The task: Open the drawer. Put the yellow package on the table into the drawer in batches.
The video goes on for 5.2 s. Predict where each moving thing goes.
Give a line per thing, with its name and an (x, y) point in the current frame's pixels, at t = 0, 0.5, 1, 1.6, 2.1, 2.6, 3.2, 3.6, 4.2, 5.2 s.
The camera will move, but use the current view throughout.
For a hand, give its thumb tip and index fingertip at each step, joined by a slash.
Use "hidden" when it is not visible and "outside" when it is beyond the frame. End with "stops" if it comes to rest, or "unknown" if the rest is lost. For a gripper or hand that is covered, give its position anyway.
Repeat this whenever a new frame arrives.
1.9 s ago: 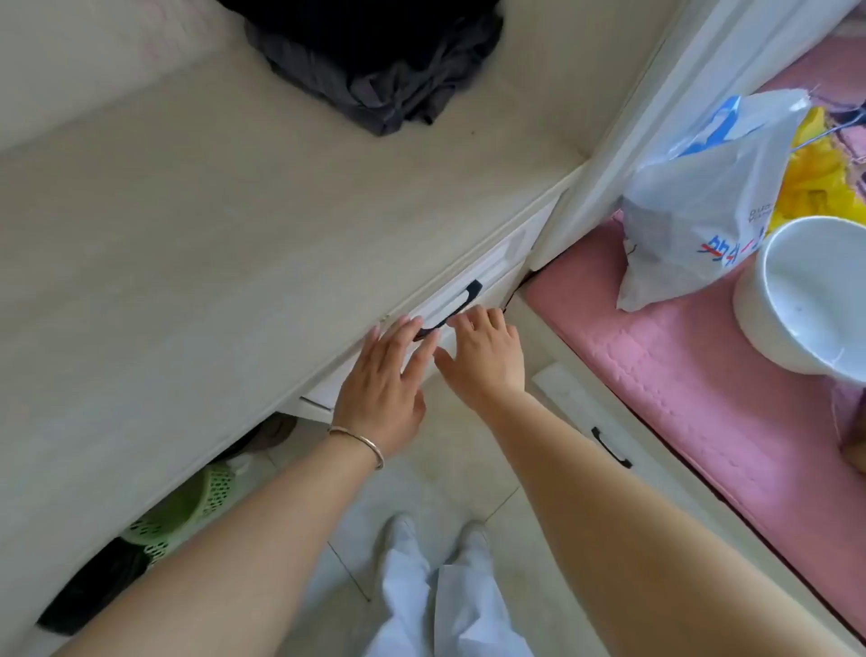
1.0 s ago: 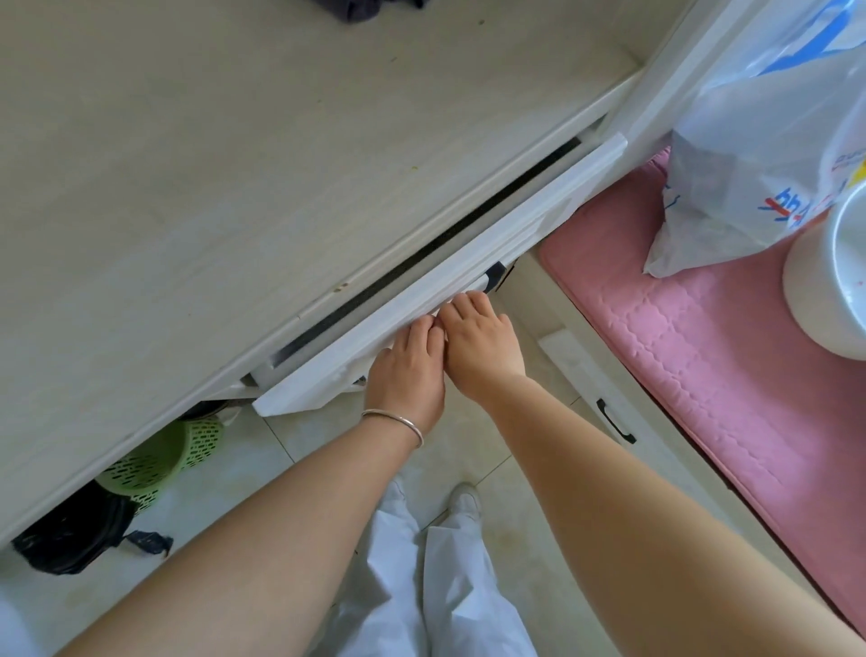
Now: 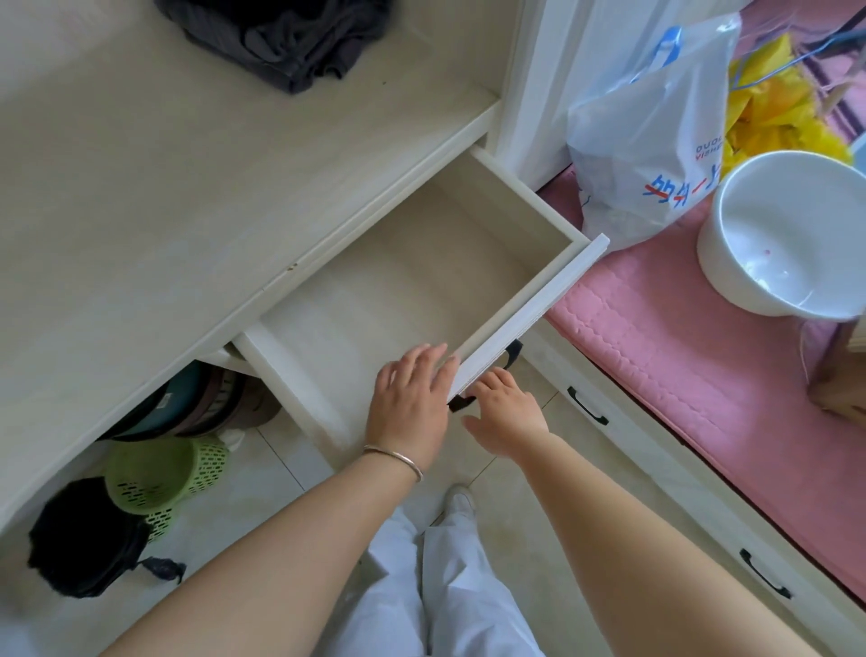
white wooden drawer: (419, 314) (428, 323) (434, 327) (445, 334) stops
left hand: (446, 407)/(453, 370) (479, 438)/(476, 388) (500, 462)/(491, 408) (474, 392)/(466, 382) (22, 503)/outside outside outside outside outside outside
right hand: (463, 410)/(465, 385) (494, 442)/(492, 416) (511, 459)/(509, 432) (539, 396)/(534, 405) (69, 479)/(95, 375) outside outside outside outside outside

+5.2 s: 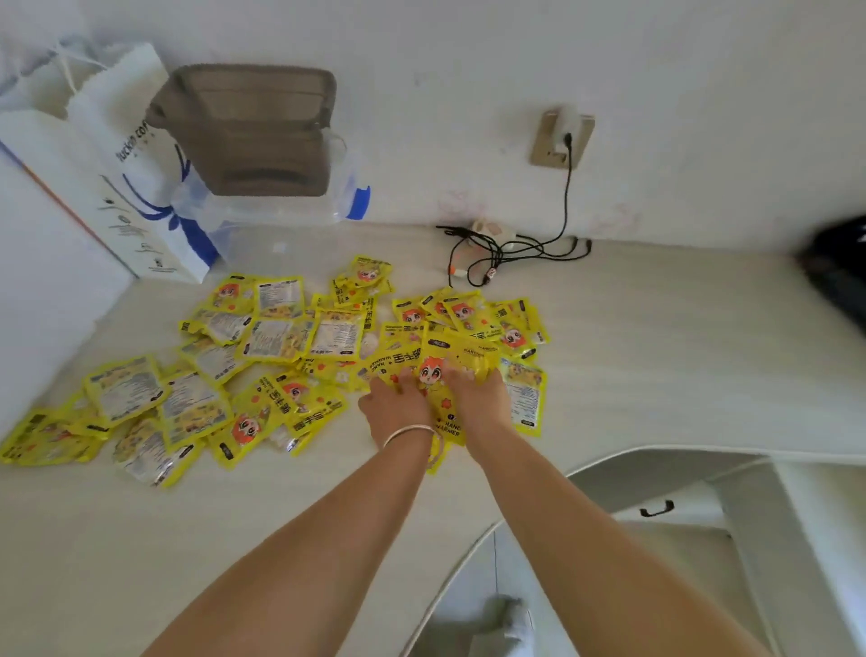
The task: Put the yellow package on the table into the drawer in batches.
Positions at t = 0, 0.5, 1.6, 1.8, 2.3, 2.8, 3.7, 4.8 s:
bunch of yellow packets: (430, 363) (749, 429) outside outside outside stops
left hand: (399, 367)/(372, 375) (733, 411)/(729, 415) outside outside outside outside (655, 362)/(637, 334) (478, 361)/(408, 329)
right hand: (447, 359)/(473, 363) (777, 434)/(784, 429) outside outside outside outside (701, 353)/(703, 339) (460, 317)/(466, 296)

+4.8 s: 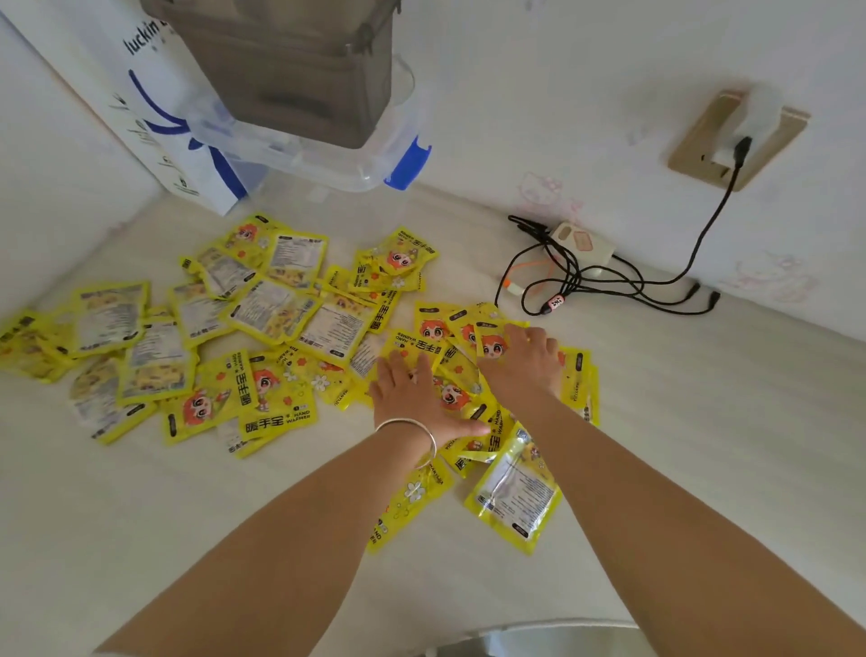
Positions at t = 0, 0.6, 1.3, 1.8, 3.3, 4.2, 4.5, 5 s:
bunch of yellow packets: (474, 368) (469, 359) (560, 316) outside outside outside stops
left hand: (485, 422)/(420, 346) (442, 409)/(438, 341) (508, 309)/(487, 318) (847, 476)/(805, 455) outside outside outside outside
right hand: (486, 355)/(507, 327) (500, 349)/(501, 322) (568, 337)/(576, 318) outside outside outside outside outside

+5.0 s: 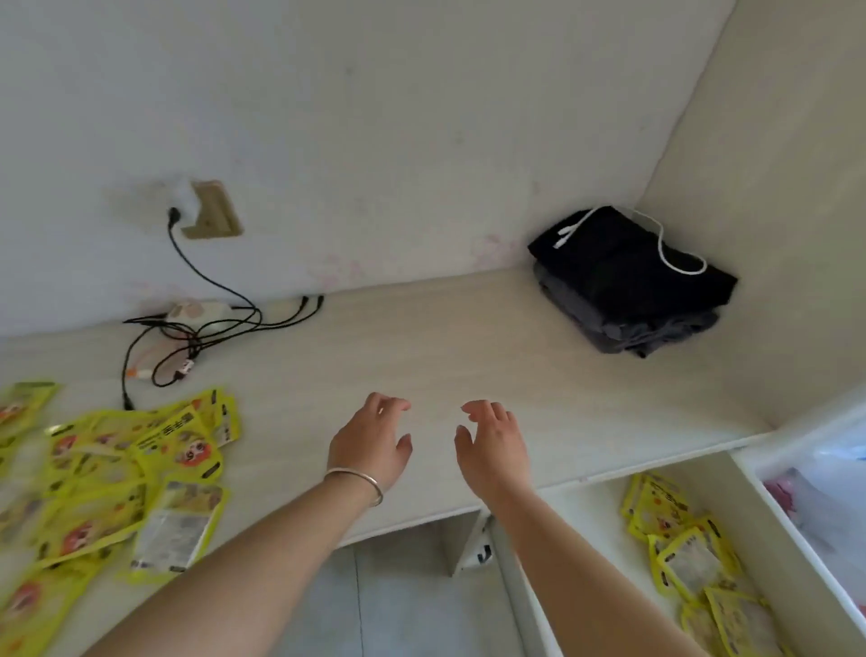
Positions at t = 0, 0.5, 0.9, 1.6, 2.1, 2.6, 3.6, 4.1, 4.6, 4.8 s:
bunch of yellow packets: (135, 522) (135, 522) (112, 536) (132, 514) (134, 490) (133, 500) (387, 469) (643, 574) (608, 619) (597, 627)
left hand: (406, 427)/(408, 398) (135, 518)/(127, 492) (89, 545)/(45, 535) (125, 522)/(64, 505) (89, 516)/(32, 505) (102, 485)/(95, 504) (370, 446)/(367, 445) (628, 540)/(617, 539) (590, 590)/(587, 585) (583, 595)/(574, 576)
right hand: (465, 419)/(465, 398) (222, 470)/(227, 451) (136, 562)/(154, 471) (140, 538)/(168, 440) (211, 424)/(223, 430) (148, 473)/(202, 465) (393, 460)/(412, 459) (646, 567)/(655, 571) (614, 611)/(619, 621) (604, 622)/(608, 636)

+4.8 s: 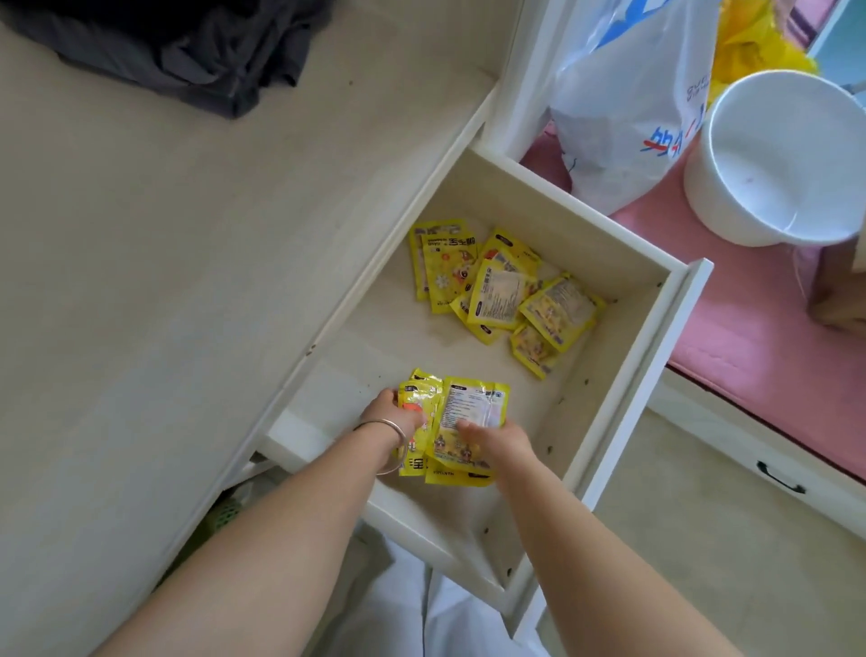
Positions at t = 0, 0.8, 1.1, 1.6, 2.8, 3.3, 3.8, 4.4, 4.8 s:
bunch of yellow packets: (453, 428) (439, 452) stops
left hand: (425, 418)/(413, 400) (410, 411)/(401, 391) (320, 423)/(317, 398) outside outside outside outside outside outside
right hand: (454, 424)/(467, 422) (448, 418)/(474, 390) (349, 411)/(362, 370) outside outside outside outside outside outside

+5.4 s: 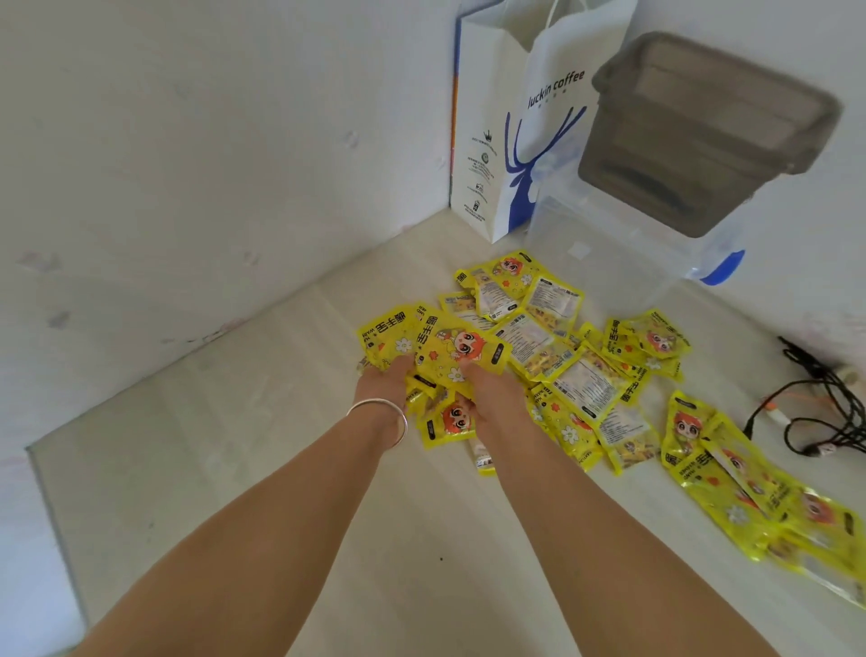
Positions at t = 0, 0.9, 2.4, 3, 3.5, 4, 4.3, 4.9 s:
bunch of yellow packets: (430, 350) (607, 425) hidden outside outside outside stops
left hand: (410, 355)/(409, 370) (550, 408)/(554, 433) outside outside outside outside outside outside
right hand: (454, 355)/(472, 364) (624, 438)/(627, 434) outside outside outside outside outside outside

